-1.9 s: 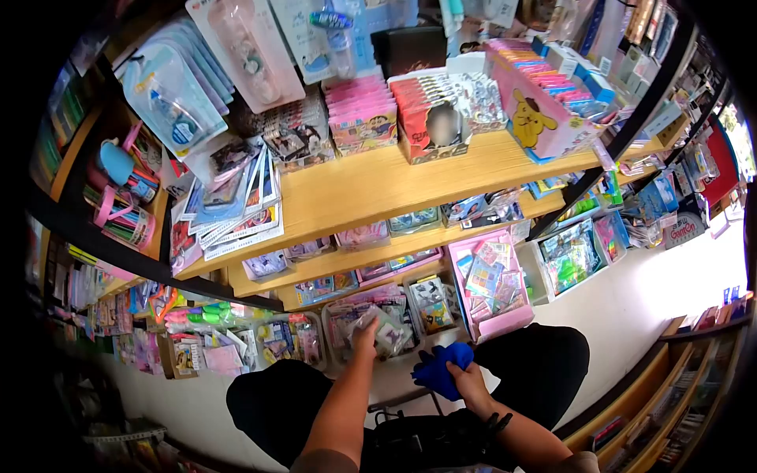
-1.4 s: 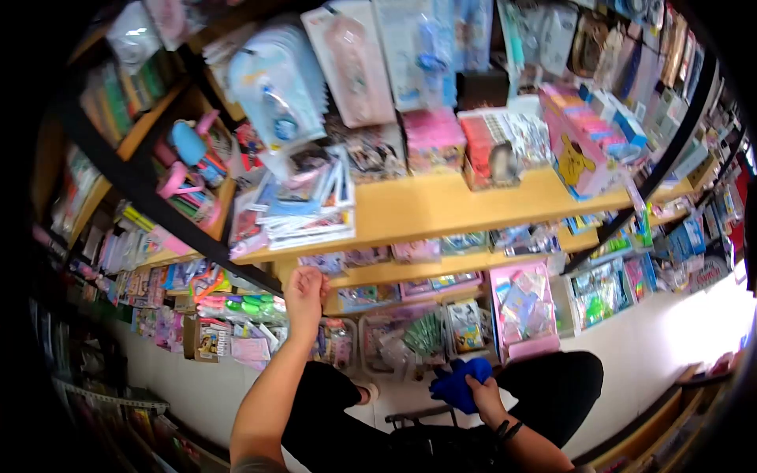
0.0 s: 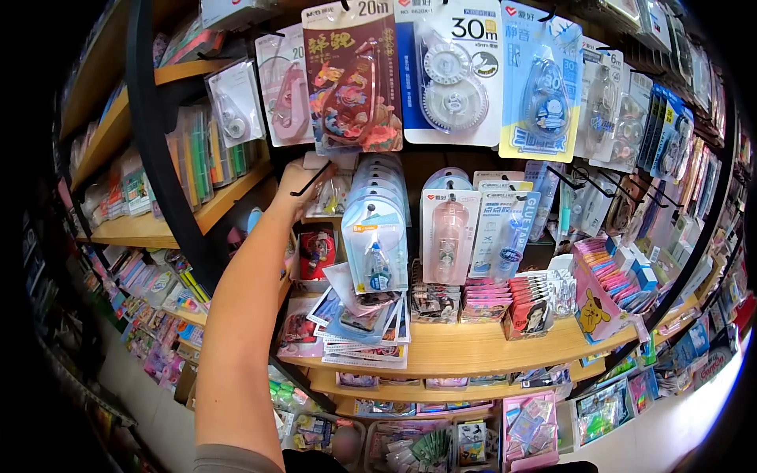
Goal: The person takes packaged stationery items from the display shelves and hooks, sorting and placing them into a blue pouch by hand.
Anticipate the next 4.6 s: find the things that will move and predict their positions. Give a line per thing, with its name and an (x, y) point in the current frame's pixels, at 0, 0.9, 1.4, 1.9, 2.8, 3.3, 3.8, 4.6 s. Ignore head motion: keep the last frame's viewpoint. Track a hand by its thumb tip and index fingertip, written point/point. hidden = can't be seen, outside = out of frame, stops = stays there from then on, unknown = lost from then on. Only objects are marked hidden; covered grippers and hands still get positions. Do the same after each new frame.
stack of clear packets with white headers: (329, 188) (348, 440) (413, 462) (416, 443) (413, 448) (417, 443) (417, 443) (410, 437)
left hand: (338, 167)/(333, 168) (354, 427)/(355, 418) (413, 453)/(411, 449) (409, 437)/(405, 435) (397, 447)/(405, 461) (401, 436)/(397, 447) (422, 462)/(391, 450) (414, 457)/(413, 461)
right hand: (462, 463)/(458, 463) outside outside outside stops

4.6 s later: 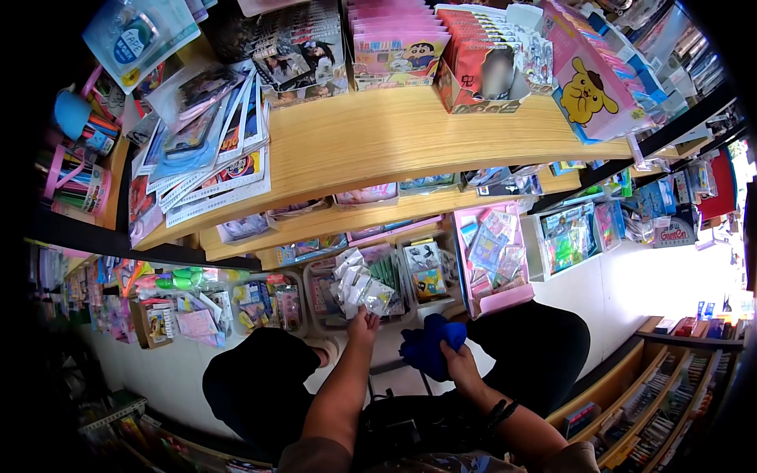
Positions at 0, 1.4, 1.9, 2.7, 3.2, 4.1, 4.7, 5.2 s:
blue cloth: (431, 345) (398, 370) (362, 399) (357, 381) (221, 468) (124, 76) (64, 114) hidden
small white-header packet with yellow item: (376, 297) (372, 392) (377, 400) (390, 415) hidden hidden hidden (264, 338)
left hand: (363, 303)/(363, 309) (343, 381)/(373, 358) (327, 400)/(358, 380) (382, 412)/(349, 381) (210, 312)/(223, 299) (250, 303)/(261, 304) (261, 315)/(263, 302) (241, 324)/(265, 325)
right hand: (441, 341)/(436, 342) (370, 347)/(395, 340) (347, 420)/(350, 392) (373, 343)/(337, 347) (202, 470)/(204, 438) unknown

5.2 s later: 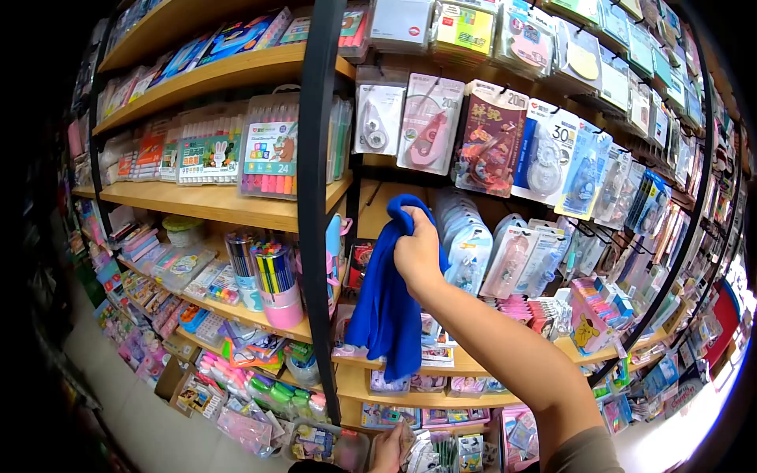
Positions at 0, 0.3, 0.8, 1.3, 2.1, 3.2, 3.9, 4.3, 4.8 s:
blue cloth: (389, 293) (370, 260) (365, 255) (357, 374) outside (529, 448) (502, 442) (494, 468) (485, 465)
small white-header packet with yellow item: (406, 440) (404, 440) (405, 433) (393, 448) (419, 436) (470, 459) (494, 462) (481, 451) (442, 310)
left hand: (396, 427)/(408, 433) (393, 425)/(399, 440) (395, 422)/(407, 427) (389, 437)/(392, 430) (410, 432)/(395, 420) (459, 445)/(469, 443) (493, 459)/(485, 445) (477, 442)/(464, 436) (437, 304)/(418, 286)
right hand: (405, 239)/(396, 210) (380, 201)/(384, 168) (369, 208)/(366, 190) (360, 350)/(321, 328) (489, 463)/(483, 466) (528, 439)/(516, 436) (505, 441)/(483, 444) (497, 452)/(482, 452) (499, 448)/(481, 449)

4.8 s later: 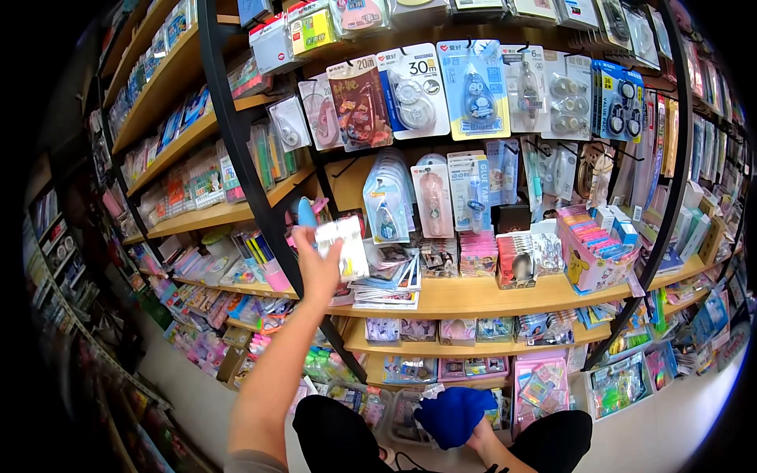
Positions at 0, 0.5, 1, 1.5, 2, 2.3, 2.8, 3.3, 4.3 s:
blue cloth: (453, 415) (452, 417) (452, 419) (504, 398) (503, 401) (505, 396) (475, 394) (486, 402) (484, 410)
small white-header packet with yellow item: (343, 250) (337, 196) (349, 190) stops
small white-header packet with pinkish item: hidden hidden hidden hidden hidden (434, 423) (456, 395) (461, 400) (473, 410)
left hand: (338, 245)/(316, 234) (331, 188)/(320, 178) (343, 192)/(333, 173) (382, 275)/(372, 261) (440, 443)/(435, 444) (438, 431)/(432, 431) (457, 393)/(460, 384) (463, 391)/(479, 392) (459, 392)/(473, 393)
right hand: (469, 398)/(451, 397) (467, 399)/(451, 399) (470, 400)/(454, 400) (527, 387)/(512, 381) (527, 392)/(514, 388) (521, 388)/(510, 385) (464, 403)/(459, 399) (465, 408)/(468, 393) (493, 396)/(482, 394)

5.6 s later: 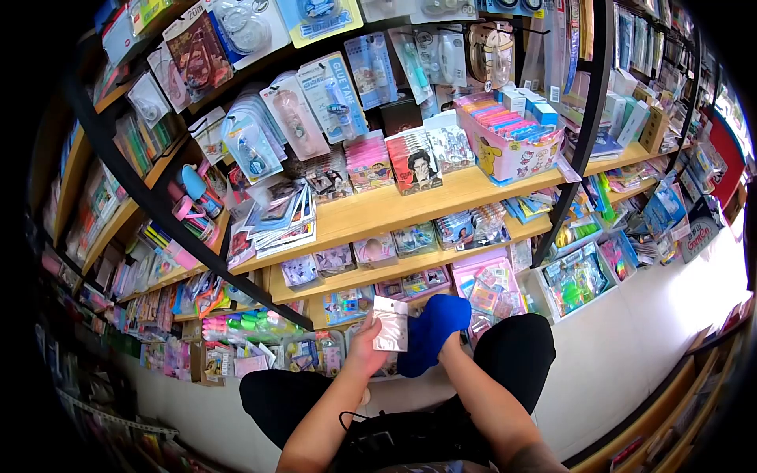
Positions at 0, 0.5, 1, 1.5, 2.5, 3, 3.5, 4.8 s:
blue cloth: (434, 331) (402, 354) (402, 354) (407, 352) (404, 347) (406, 346) (426, 324) (430, 336)
small white-header packet with pinkish item: (390, 324) (380, 322) (384, 320) (221, 193) (195, 150) (209, 139) (211, 132) (211, 132)
left hand: (383, 320)/(389, 306) (393, 328)/(373, 310) (379, 322)/(378, 312) (207, 187)/(211, 181) (182, 139)/(188, 142) (200, 130)/(201, 132) (269, 225)/(264, 222) (376, 330)/(375, 329)
right hand: (429, 307)/(425, 309) (402, 341)/(398, 334) (403, 336)/(401, 331) (409, 328)/(405, 327) (404, 325)/(402, 325) (408, 324)/(405, 322) (442, 300)/(428, 304) (449, 314)/(440, 315)

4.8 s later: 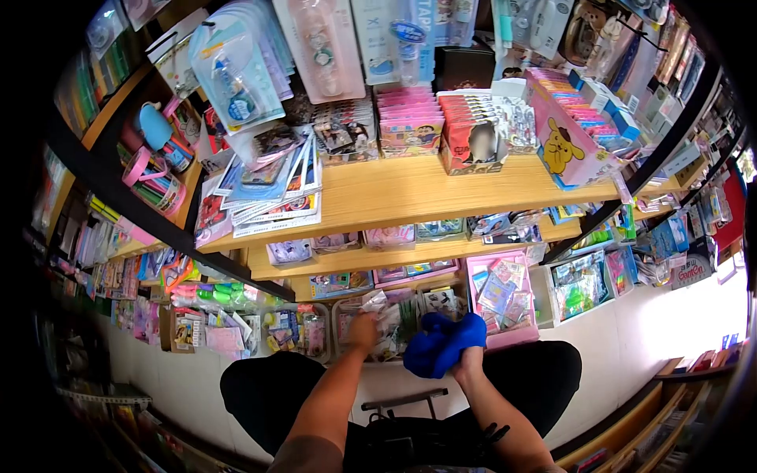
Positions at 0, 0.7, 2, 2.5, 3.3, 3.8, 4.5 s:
blue cloth: (444, 343) (428, 349) (435, 369) (440, 353) (441, 332) (440, 353) (439, 349)
small white-header packet with dark item: (374, 304) (398, 334) (419, 367) (430, 379) (425, 378) (281, 263) (148, 83)
left hand: (375, 320)/(374, 319) (388, 322)/(413, 311) (418, 359)/(407, 348) (430, 347)/(452, 346) (428, 358)/(445, 357) (257, 248)/(260, 231) (128, 64)/(136, 62)
right hand: (468, 320)/(457, 319) (411, 352)/(408, 340) (441, 331)/(414, 339) (448, 329)/(446, 323) (448, 321)/(454, 314) (445, 322)/(456, 318) (442, 326)/(453, 318)

